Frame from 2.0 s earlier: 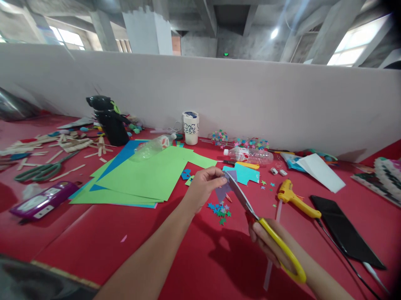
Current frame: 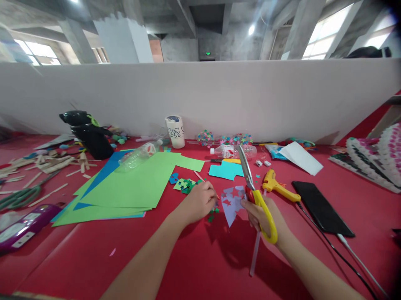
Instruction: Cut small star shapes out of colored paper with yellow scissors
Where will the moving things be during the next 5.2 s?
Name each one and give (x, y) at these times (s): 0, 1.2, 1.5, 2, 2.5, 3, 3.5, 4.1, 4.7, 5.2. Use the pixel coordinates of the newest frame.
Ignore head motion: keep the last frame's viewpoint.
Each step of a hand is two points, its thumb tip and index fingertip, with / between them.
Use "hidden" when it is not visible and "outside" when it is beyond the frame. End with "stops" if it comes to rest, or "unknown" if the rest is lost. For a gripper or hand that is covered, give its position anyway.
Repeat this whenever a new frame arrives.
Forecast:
yellow-handled scissors: (258, 197) (249, 202) (248, 203) (244, 213) stops
purple paper with star cutouts: (232, 203) (228, 203) (219, 188) (203, 172) (206, 175) stops
left hand: (217, 197)/(218, 203) (232, 207)/(232, 202) (223, 190)/(222, 189) (207, 175)/(206, 176) (211, 180)/(209, 179) (211, 179)/(210, 180) (210, 179)/(209, 179) (209, 179)/(209, 179) (210, 179)/(209, 179) (207, 177)/(207, 176)
right hand: (242, 199)/(252, 211) (235, 207)/(242, 213) (237, 206)/(245, 217) (233, 220)/(244, 225) (233, 220)/(246, 228) (234, 215)/(242, 230) (234, 214)/(244, 230) (231, 215)/(245, 229) (230, 216)/(244, 227) (237, 217)/(241, 232)

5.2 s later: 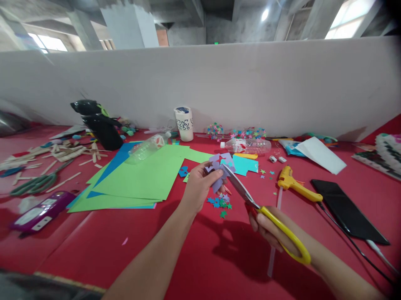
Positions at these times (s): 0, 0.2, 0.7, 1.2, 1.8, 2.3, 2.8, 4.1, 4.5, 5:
purple paper with star cutouts: (220, 168) (220, 168) (220, 168) (220, 169) (222, 172) (223, 172) (223, 172) (219, 166) (219, 166) (218, 160)
right hand: (256, 215)/(258, 231) (254, 213)/(259, 230) (254, 214)/(256, 231) (254, 214)/(259, 230) (252, 214)/(251, 233) (249, 212)/(252, 233) (249, 211)/(253, 232) (248, 214)/(252, 231) (247, 213)/(257, 230) (244, 215)/(259, 230)

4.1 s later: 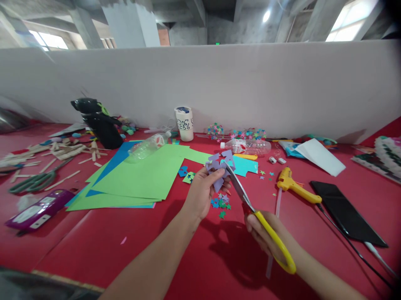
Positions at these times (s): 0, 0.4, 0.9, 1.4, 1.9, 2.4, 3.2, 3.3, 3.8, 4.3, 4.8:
left hand: (224, 171)/(225, 171) (223, 171)/(225, 171) (219, 169)/(218, 171) (219, 169)/(215, 173) (216, 173)/(212, 176) (215, 173)/(210, 175) (216, 169)/(215, 173) (218, 170)/(216, 174) (223, 170)/(222, 175) (224, 170)/(223, 174) (219, 169)/(215, 175)
right hand: (247, 215)/(252, 231) (246, 213)/(256, 231) (243, 215)/(258, 230) (244, 217)/(261, 230) (251, 215)/(257, 234) (247, 217)/(258, 234) (251, 214)/(256, 232) (251, 214)/(256, 232) (250, 212)/(254, 231) (249, 211)/(256, 231) (248, 212)/(257, 231)

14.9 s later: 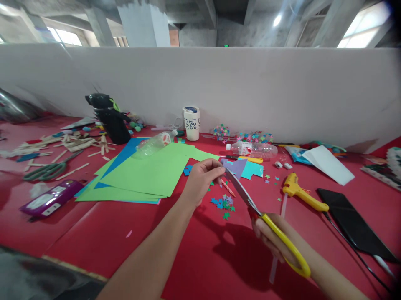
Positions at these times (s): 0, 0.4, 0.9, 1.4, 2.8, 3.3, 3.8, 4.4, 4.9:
purple paper with star cutouts: (234, 167) (237, 167) (235, 161) (232, 161) (225, 159) (225, 161) stops

